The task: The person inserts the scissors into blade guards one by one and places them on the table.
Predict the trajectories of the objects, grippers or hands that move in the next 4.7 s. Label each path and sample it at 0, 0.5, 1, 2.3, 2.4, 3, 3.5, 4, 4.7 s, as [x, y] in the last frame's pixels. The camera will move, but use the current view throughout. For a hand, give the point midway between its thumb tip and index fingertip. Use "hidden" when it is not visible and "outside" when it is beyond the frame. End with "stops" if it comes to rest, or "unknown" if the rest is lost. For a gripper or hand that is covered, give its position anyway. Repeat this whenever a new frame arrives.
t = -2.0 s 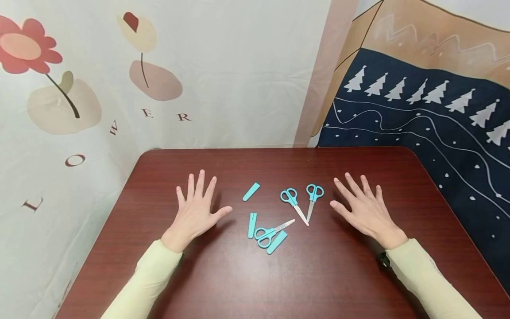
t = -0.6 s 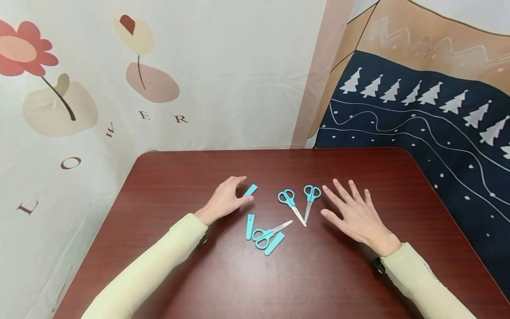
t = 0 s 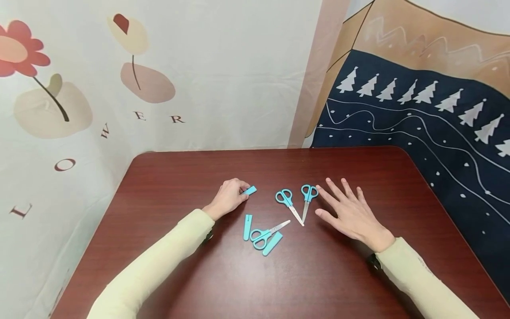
turquoise blade guard: [249, 191] [245, 194] [237, 198] [236, 203] [236, 203] [239, 205] [241, 207] [245, 210] [249, 213]
turquoise-handled scissors: [308, 199] [308, 199] [306, 202] [319, 204] [320, 203] [319, 199] [313, 201] [302, 204] [292, 208]
left hand: [242, 193] [239, 194] [233, 198] [232, 202] [233, 203] [235, 206] [238, 209] [241, 211] [245, 214]
right hand: [311, 200] [301, 202] [298, 204] [312, 208] [314, 207] [312, 202] [305, 205] [295, 209] [284, 211]

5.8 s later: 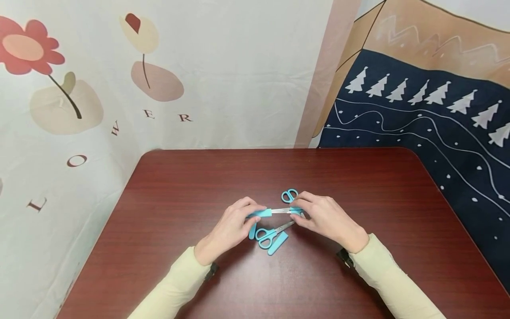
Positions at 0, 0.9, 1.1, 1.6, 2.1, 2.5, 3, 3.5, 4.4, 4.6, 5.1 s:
turquoise blade guard: [261, 214] [266, 212] [266, 212] [268, 211] [270, 213] stops
left hand: [255, 215] [261, 214] [261, 214] [262, 214] [262, 215] [263, 215] [263, 215] stops

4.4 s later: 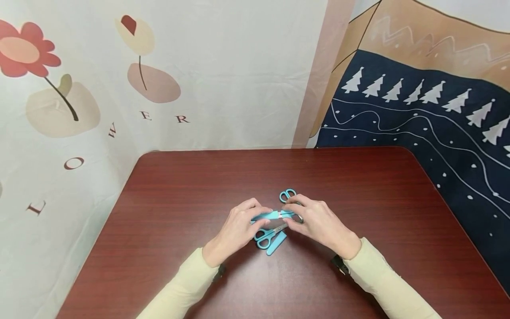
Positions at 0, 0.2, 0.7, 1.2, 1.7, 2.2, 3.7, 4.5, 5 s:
turquoise blade guard: [267, 216] [267, 216] [267, 215] [269, 216] [270, 216] [270, 217] [250, 195] [250, 188] [249, 188]
turquoise-handled scissors: [286, 214] [286, 214] [285, 215] [285, 215] [285, 215] [285, 216] [266, 192] [261, 187] [261, 187]
left hand: [263, 218] [263, 218] [264, 218] [265, 218] [266, 218] [266, 219] [245, 197] [241, 189] [241, 189]
right hand: [277, 217] [277, 218] [277, 219] [276, 219] [275, 218] [275, 219] [300, 209] [311, 208] [311, 209]

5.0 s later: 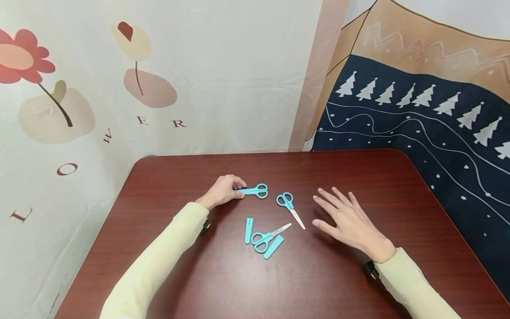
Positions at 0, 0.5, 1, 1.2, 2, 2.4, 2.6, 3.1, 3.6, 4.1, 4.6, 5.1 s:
turquoise-handled scissors: [289, 207] [289, 207] [289, 207] [289, 207] [288, 205] [302, 206] [307, 209] [309, 212] [308, 212] [317, 210] [324, 210] [322, 211]
left hand: [238, 192] [238, 190] [238, 206] [236, 212] [230, 222] [231, 222] [232, 222] [236, 220] [243, 221] [244, 221] [243, 226] [239, 224]
right hand: [307, 211] [301, 214] [289, 215] [283, 215] [281, 212] [294, 211] [301, 212] [299, 212] [303, 216] [313, 213] [319, 213] [319, 214]

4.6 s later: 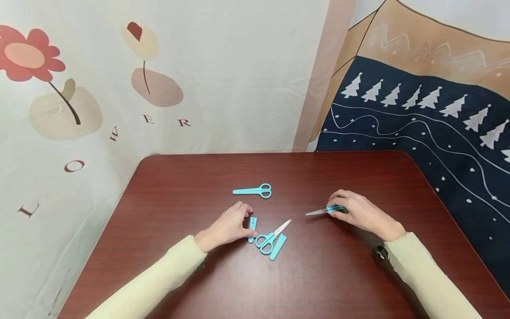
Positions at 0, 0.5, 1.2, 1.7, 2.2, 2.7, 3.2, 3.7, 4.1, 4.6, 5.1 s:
turquoise-handled scissors: [330, 210] [329, 210] [330, 211] [327, 212] [321, 212] [314, 212] [307, 213] [302, 214] [298, 215] [297, 216] [295, 217]
turquoise blade guard: [253, 229] [247, 223] [249, 222] [247, 221] [250, 216] [250, 214] [252, 216] [253, 215] [255, 216] stops
left hand: [247, 225] [242, 223] [241, 224] [239, 223] [241, 217] [242, 216] [245, 217] [247, 217] [248, 218] stops
right hand: [323, 214] [322, 214] [323, 215] [321, 216] [315, 214] [308, 216] [301, 218] [296, 218] [292, 219] [289, 220] [287, 221]

